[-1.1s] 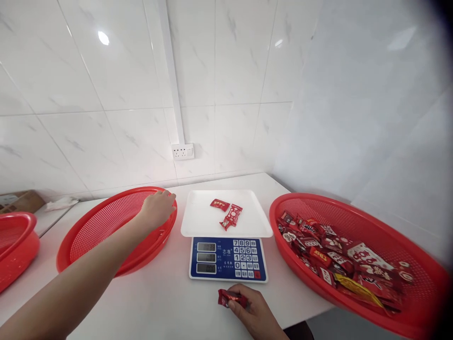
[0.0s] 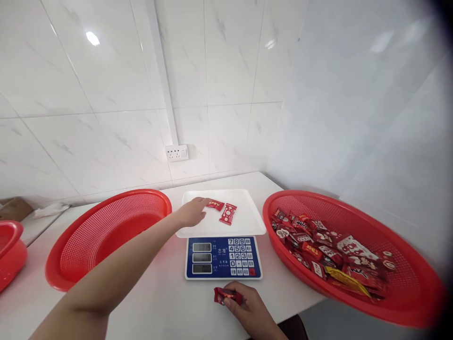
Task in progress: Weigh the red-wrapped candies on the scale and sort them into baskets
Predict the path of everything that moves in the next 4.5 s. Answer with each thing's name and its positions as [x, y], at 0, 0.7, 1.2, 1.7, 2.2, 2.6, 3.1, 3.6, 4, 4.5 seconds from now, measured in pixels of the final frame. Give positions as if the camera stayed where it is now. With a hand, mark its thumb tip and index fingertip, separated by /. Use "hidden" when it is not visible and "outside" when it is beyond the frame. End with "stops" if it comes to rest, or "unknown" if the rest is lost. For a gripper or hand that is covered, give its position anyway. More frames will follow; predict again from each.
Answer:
small red candy with dark print: [226, 296] [226, 295] [226, 295] [230, 232] [209, 206] stops
small red candy: [182, 227] [141, 233] stops
red candy with white spots: [228, 213] [229, 212] [187, 198] [168, 207] [150, 217] stops
left hand: [205, 211]/[210, 201] [228, 210]/[224, 204] [187, 206]/[185, 198] [177, 223]/[173, 205] [205, 236]/[206, 220] [206, 239]/[208, 227] [204, 239]/[208, 227] [198, 237]/[202, 226] [201, 240]/[204, 228] [199, 249]/[206, 236]
right hand: [224, 297]/[221, 300] [224, 297]/[221, 300] [224, 296]/[221, 299] [225, 238]/[222, 230] [296, 235]/[292, 216] [296, 255]/[291, 234] unknown

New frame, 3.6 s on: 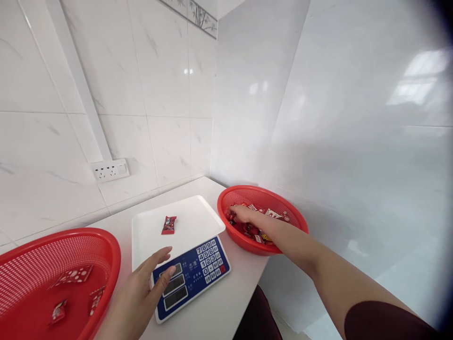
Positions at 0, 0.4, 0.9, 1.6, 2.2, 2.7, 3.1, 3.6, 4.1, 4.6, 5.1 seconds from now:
small red candy with dark print: hidden hidden [207, 212] [180, 229] stops
red candy with white circle: hidden hidden [206, 203] [192, 222] stops
red and orange candy: hidden hidden [220, 215] [209, 227] [204, 224] [182, 263] [170, 263] [162, 265] [155, 267] [138, 258] [141, 260]
dark red candy with white label: hidden hidden hidden [190, 230] [190, 230] [173, 255] [165, 249] [157, 250] [150, 253] [129, 248] [132, 248]
yellow candy: hidden hidden hidden hidden hidden hidden hidden [261, 222] [251, 222] [240, 202] [190, 233]
left hand: [169, 265]/[169, 250] [173, 267]/[172, 251] [175, 278]/[178, 258] [143, 272]/[145, 250] [141, 273]/[142, 251] [169, 266]/[161, 239] [169, 259]/[165, 248] [159, 259]/[156, 249] [151, 258]/[149, 250] [127, 254]/[131, 252] [129, 255]/[134, 253]
right hand: [255, 221]/[248, 225] [242, 194]/[241, 194] [203, 206]/[202, 204] [189, 224]/[183, 212] [188, 215]/[187, 210] [176, 234]/[168, 233] [218, 219]/[211, 209] [260, 222]/[258, 220] [250, 223]/[250, 220] [240, 210]/[242, 203] [201, 215]/[198, 212]

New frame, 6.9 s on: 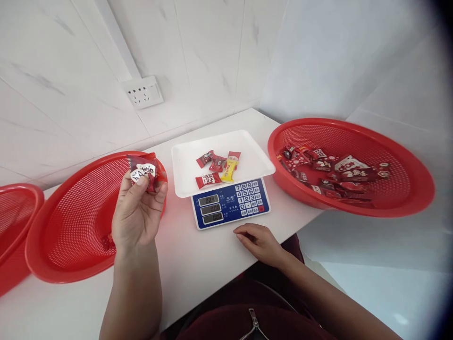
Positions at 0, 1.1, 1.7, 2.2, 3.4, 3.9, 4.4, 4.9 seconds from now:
red plastic basket: [93, 217] [93, 217] [93, 217] [93, 217] hidden hidden outside outside
red plastic basket: [13, 234] [13, 234] [13, 234] [13, 234] [13, 234] [13, 234] [57, 230] [88, 227]
red and orange candy: [160, 176] [220, 171] stops
dark red candy with white label: [142, 169] [218, 252] [235, 248] [242, 247] [241, 247] [241, 246] stops
left hand: [148, 176]/[140, 173] [221, 256]/[219, 249] [239, 252]/[236, 247] [239, 247]/[239, 253] unknown
right hand: [239, 235]/[233, 236] [239, 248]/[234, 241] [240, 250]/[244, 258] [240, 249]/[249, 259] [239, 247]/[250, 255] [238, 245]/[249, 254] stops

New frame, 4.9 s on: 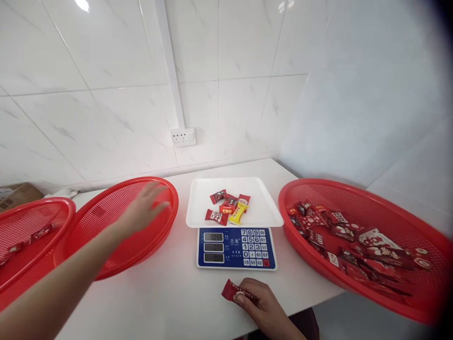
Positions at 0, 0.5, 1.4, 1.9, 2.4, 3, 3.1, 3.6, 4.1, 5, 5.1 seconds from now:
red and orange candy: [226, 210] [226, 210] [226, 210] [226, 210] [232, 213] hidden hidden hidden [143, 233] stops
red candy with bold white characters: [215, 216] [221, 214] [233, 211] [204, 193] hidden hidden hidden hidden [134, 218] stops
left hand: [166, 203]/[166, 190] [232, 216]/[233, 200] [234, 211]/[238, 206] [210, 197]/[211, 201] [235, 217]/[230, 211] [224, 212]/[226, 213] [221, 211]/[222, 211] [160, 202]/[157, 202] [247, 205]/[239, 191] [242, 207]/[237, 198] [238, 205]/[236, 198]

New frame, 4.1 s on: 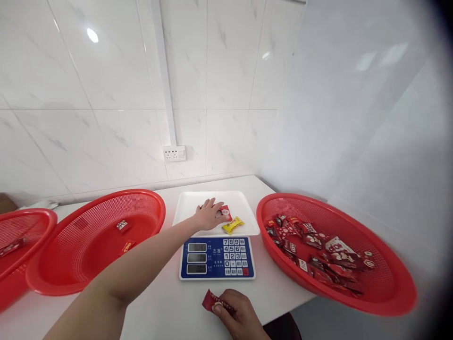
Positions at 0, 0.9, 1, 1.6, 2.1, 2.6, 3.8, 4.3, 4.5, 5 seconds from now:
red candy with white circle: [226, 212] [223, 210] [222, 209] [219, 208] [218, 204] [206, 200] [136, 222] stops
dark red candy with white label: [216, 302] [216, 302] [215, 302] [216, 302] [216, 302] [216, 303] [217, 302] [217, 304] [217, 303] [222, 247]
yellow candy: [233, 225] [233, 225] [233, 225] [233, 225] [233, 225] [233, 225] [235, 221] [140, 236] [135, 244] [138, 234]
left hand: [228, 216]/[223, 204] [225, 218]/[221, 211] [221, 217]/[220, 210] [219, 216]/[218, 210] [219, 219]/[220, 212] [195, 194]/[194, 200] [235, 224]/[235, 217] [148, 233]/[148, 222] [138, 258]/[145, 241] [144, 255]/[147, 241]
right hand: [213, 302]/[220, 318] [214, 302]/[222, 317] [214, 302]/[222, 317] [214, 303]/[220, 317] [215, 304]/[220, 317] [215, 303]/[221, 317] [215, 302]/[222, 319] [215, 304]/[220, 319] [214, 305]/[219, 319] [223, 252]/[220, 255]

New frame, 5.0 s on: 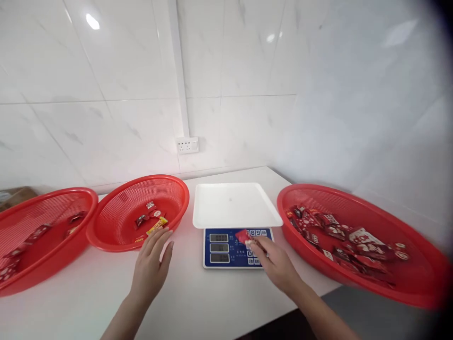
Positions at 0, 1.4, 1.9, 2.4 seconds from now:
dark red candy with white label: [247, 238] [231, 203] stops
bunch of red and white candies: hidden hidden [319, 216] [280, 194]
right hand: [251, 243]/[246, 246] [321, 245]/[308, 235] [323, 225]/[312, 213] [280, 194]/[276, 185]

